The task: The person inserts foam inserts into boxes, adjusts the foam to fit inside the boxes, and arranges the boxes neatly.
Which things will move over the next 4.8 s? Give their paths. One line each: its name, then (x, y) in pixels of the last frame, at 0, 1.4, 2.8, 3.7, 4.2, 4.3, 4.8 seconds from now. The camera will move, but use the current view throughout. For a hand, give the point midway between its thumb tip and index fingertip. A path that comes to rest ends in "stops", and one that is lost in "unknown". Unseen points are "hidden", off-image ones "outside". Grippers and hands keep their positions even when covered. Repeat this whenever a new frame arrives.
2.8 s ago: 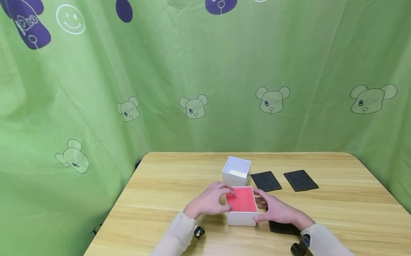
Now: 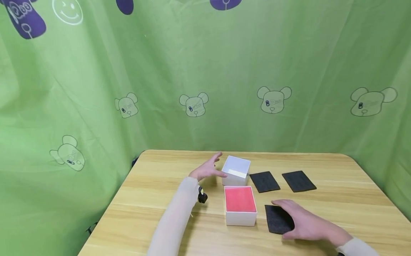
black foam square: (281, 220) (284, 223) (269, 176) (244, 166) (239, 167) stops
left hand: (234, 163) (240, 165) (238, 170) stops
right hand: (284, 216) (293, 219) (278, 176) (254, 164) (249, 165) stops

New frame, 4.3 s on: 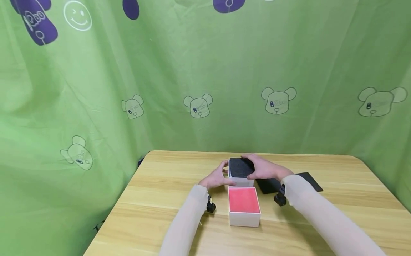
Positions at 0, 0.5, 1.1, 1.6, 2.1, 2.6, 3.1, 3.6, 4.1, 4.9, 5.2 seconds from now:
right hand: (253, 166) (252, 168) (250, 167) (250, 168) (250, 170) (248, 168) (244, 169) (243, 168) stops

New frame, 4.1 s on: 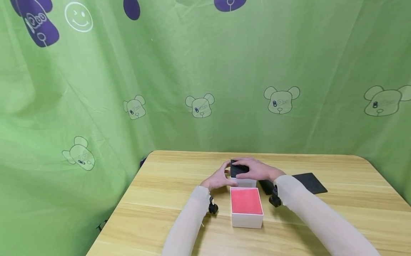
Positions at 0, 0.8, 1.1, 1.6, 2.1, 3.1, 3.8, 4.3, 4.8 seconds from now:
right hand: (243, 170) (243, 170) (243, 170) (242, 170) (243, 172) (258, 165) (282, 181) (284, 186) (279, 183)

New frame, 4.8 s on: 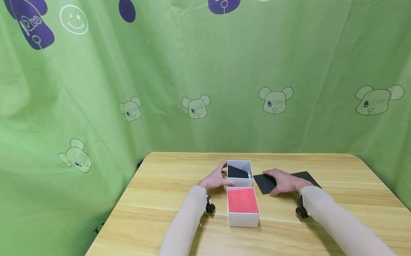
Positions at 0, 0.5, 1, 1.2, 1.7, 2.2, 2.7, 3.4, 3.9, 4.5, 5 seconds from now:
black foam square: (268, 183) (268, 184) (269, 184) (268, 186) (269, 184) (266, 170) (251, 163) (239, 167) stops
right hand: (275, 182) (274, 183) (274, 183) (274, 184) (274, 181) (272, 169) (259, 161) (247, 165) (245, 166) stops

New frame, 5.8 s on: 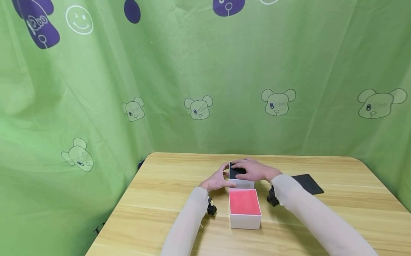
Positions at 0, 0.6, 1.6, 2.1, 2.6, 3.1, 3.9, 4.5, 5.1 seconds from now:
right hand: (243, 171) (248, 171) (253, 172) (257, 172) (257, 173) (257, 172) (299, 176) (307, 187) (306, 185)

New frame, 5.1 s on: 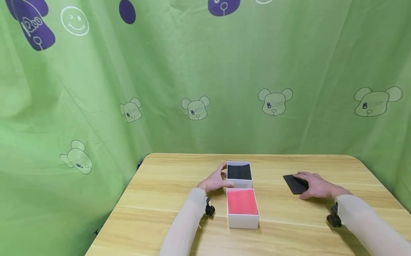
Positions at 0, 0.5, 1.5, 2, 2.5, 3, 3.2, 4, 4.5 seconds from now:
black foam square: (298, 184) (295, 182) (286, 191) (283, 190) (277, 180) (270, 172) (267, 170) (252, 168) (246, 169)
right hand: (304, 186) (300, 182) (294, 189) (289, 187) (283, 178) (275, 170) (272, 168) (257, 166) (252, 167)

